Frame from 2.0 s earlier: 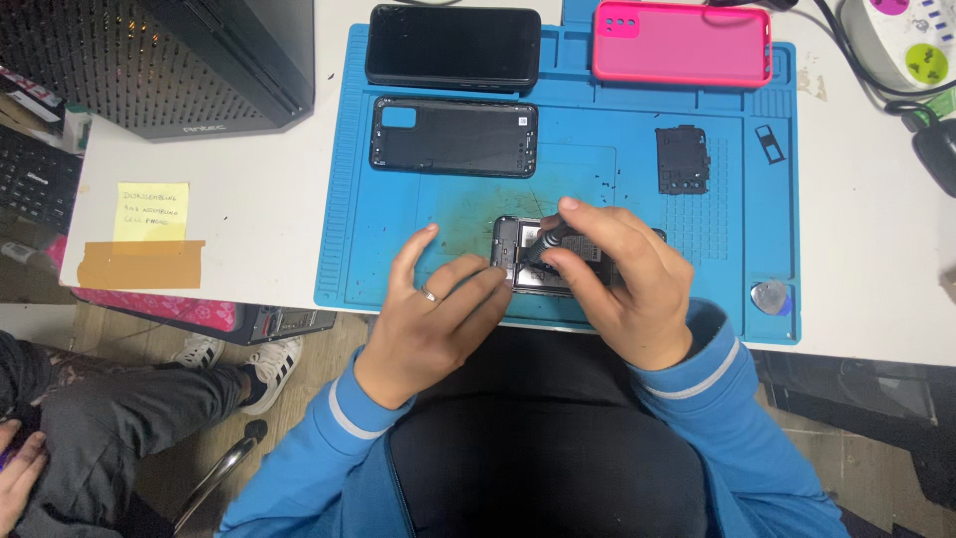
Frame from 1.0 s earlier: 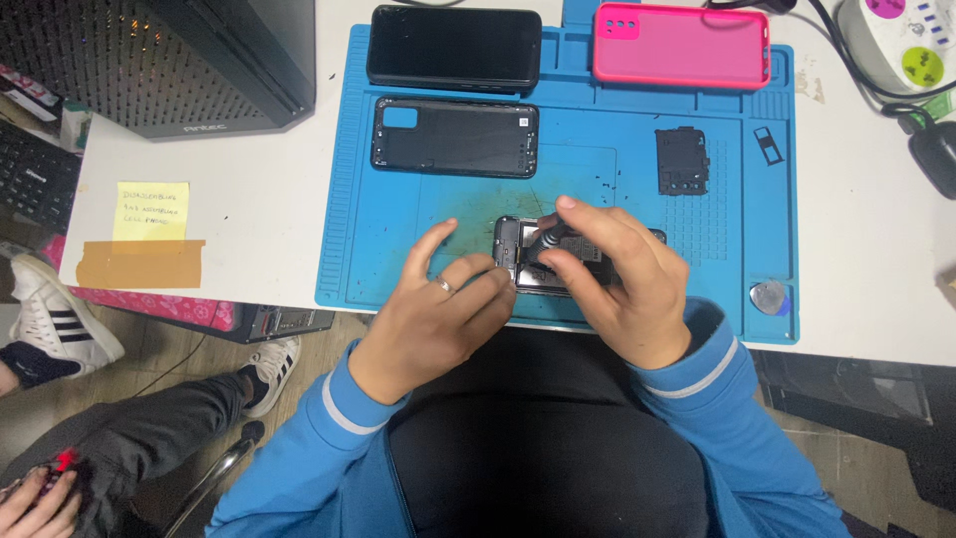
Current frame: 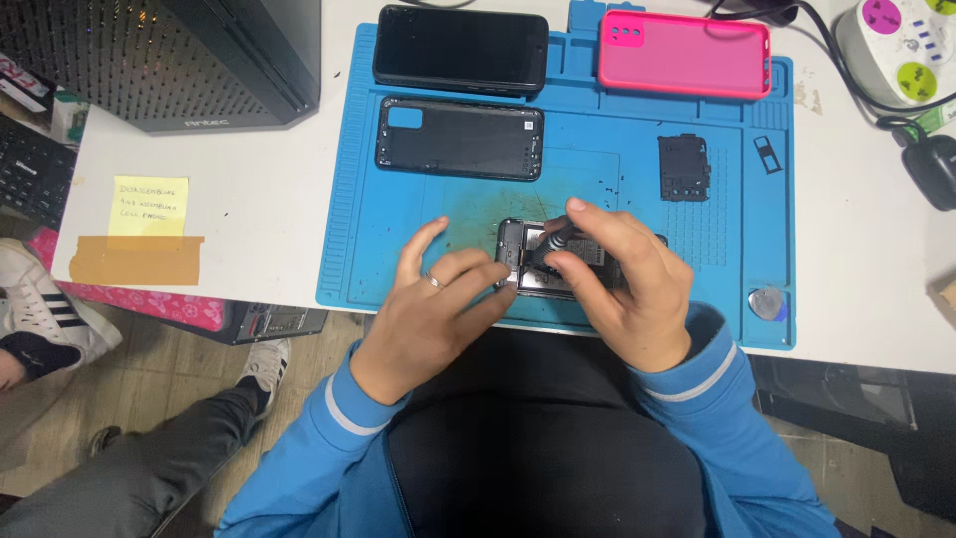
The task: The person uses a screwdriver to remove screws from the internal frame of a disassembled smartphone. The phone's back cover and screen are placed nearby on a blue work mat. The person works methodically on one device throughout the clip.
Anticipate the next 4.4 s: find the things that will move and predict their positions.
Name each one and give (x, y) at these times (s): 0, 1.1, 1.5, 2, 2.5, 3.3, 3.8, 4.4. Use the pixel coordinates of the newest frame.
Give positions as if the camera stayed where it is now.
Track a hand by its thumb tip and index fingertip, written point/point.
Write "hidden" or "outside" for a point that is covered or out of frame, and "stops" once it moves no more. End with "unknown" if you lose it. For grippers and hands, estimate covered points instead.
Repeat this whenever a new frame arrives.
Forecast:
black precision screwdriver: (553, 242) (537, 208) (525, 216) (510, 227) (504, 225) (508, 225) (528, 216) (529, 216)
left hand: (508, 293)/(508, 293) (510, 296)/(494, 242) stops
right hand: (551, 257)/(578, 213) (537, 223)/(556, 160) (527, 234)/(543, 172) (516, 244)/(517, 189) (521, 233)/(507, 192) (540, 222)/(518, 184) (534, 229)/(541, 175) (534, 226)/(538, 174)

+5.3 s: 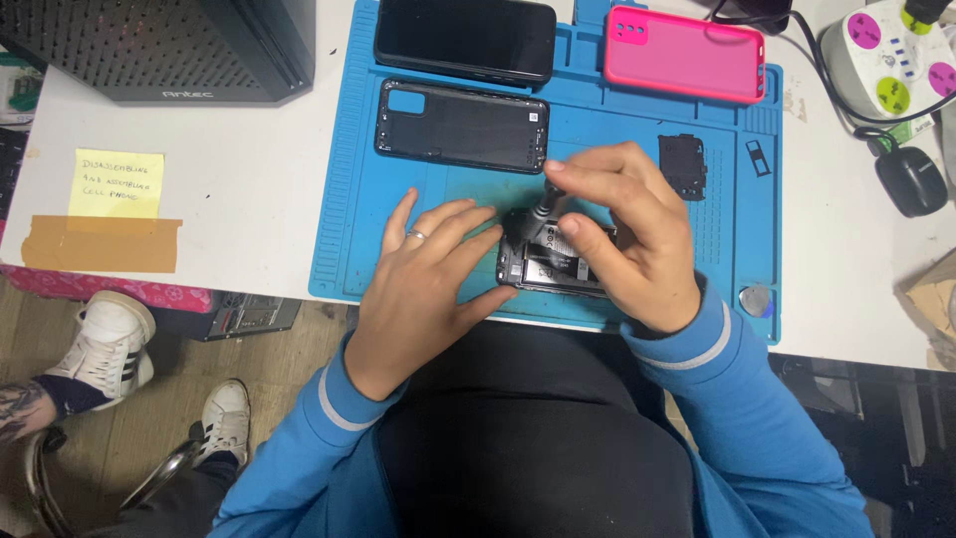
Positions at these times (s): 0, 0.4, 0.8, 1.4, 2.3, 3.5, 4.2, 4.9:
black precision screwdriver: (544, 211) (541, 213) (541, 212) (540, 212) (540, 213) (536, 220) (539, 220) (528, 241)
right hand: (565, 215)/(555, 170) (568, 216)/(546, 178) (569, 216)/(549, 181) (576, 213)/(548, 178) (567, 217)/(546, 181) (559, 219)/(545, 183) (574, 211)/(550, 184) (531, 254)/(541, 200)

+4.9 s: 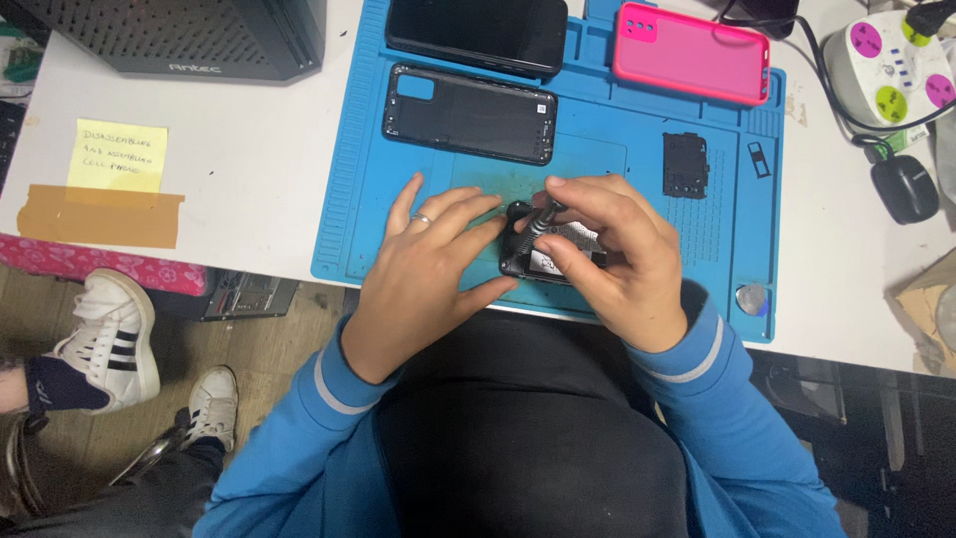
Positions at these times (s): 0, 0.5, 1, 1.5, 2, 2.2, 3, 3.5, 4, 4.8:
black precision screwdriver: (536, 227) (538, 225) (538, 225) (528, 245) (533, 240) (529, 242) (535, 242) stops
right hand: (538, 240)/(551, 186) (542, 236)/(556, 185) (543, 239)/(555, 185) (541, 249)/(536, 216) (556, 245)/(548, 208) (555, 246)/(540, 216) (564, 245)/(547, 214) (567, 244)/(551, 211) (558, 251)/(544, 218) (567, 241)/(553, 209)

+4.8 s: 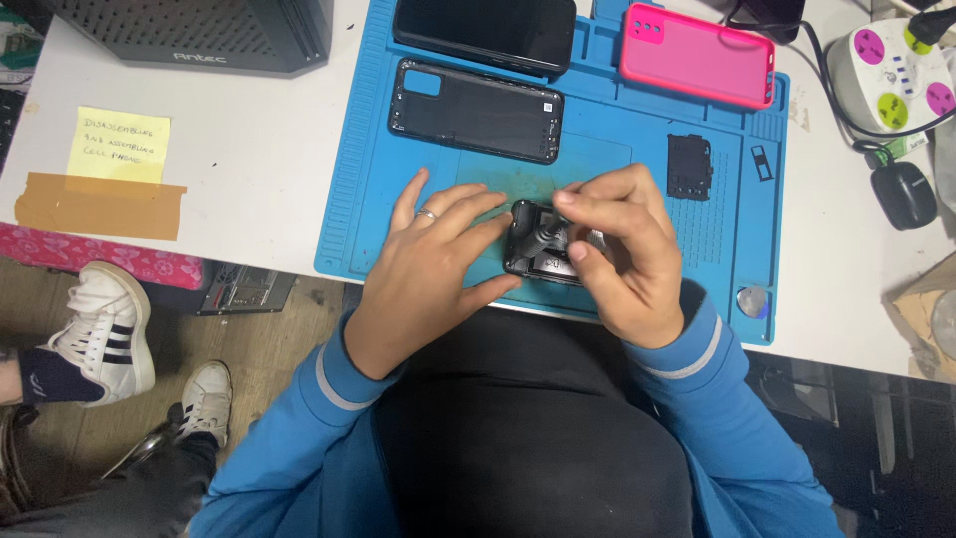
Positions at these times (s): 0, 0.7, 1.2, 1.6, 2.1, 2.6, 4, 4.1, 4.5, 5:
black precision screwdriver: (545, 236) (548, 236) (544, 228) (574, 235) (573, 234) (572, 233) (583, 239) (592, 234) (598, 232) (601, 233)
right hand: (576, 239)/(562, 206) (583, 246)/(566, 208) (550, 250)/(558, 195) (572, 250)/(604, 198) (569, 249)/(598, 199) (566, 250)/(595, 200) (580, 255)/(615, 214) (589, 246)/(630, 205) stops

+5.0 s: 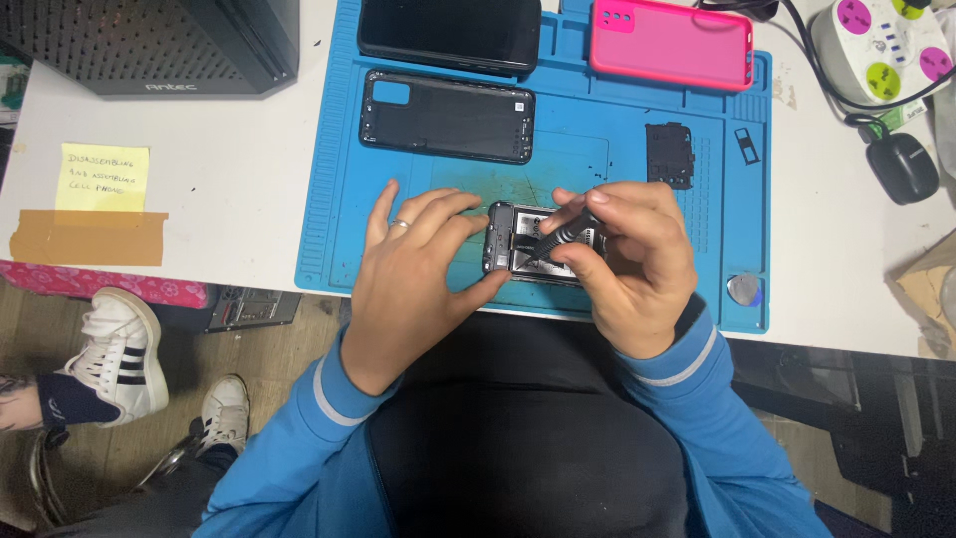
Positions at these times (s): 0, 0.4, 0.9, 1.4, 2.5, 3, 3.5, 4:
black precision screwdriver: (565, 233) (557, 233) (549, 234) (544, 236) (532, 242) (529, 248) (531, 264) (549, 245)
right hand: (560, 251)/(597, 205) (553, 249)/(584, 201) (545, 250)/(575, 202) (541, 255)/(566, 206) (548, 246)/(548, 210) (550, 244)/(543, 221) (529, 271)/(533, 239) (553, 258)/(577, 211)

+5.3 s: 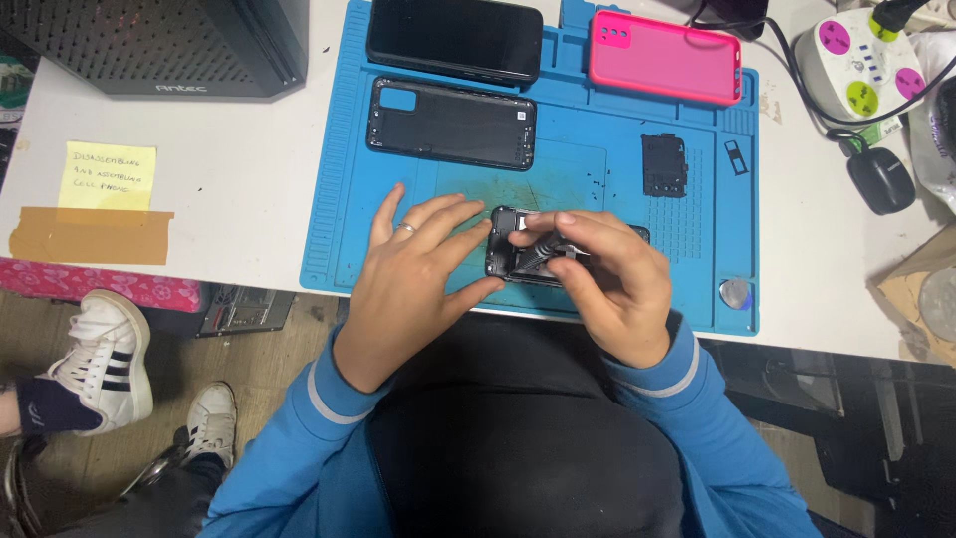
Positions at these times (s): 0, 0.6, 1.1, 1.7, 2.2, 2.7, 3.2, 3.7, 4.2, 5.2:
right hand: (555, 260)/(559, 225) (550, 241)/(554, 203) (564, 240)/(562, 205) (564, 253)/(550, 219) (570, 250)/(551, 215) (573, 247)/(554, 217) (575, 248)/(548, 222) (566, 255)/(540, 221) (584, 245)/(558, 225) (590, 244)/(558, 230)

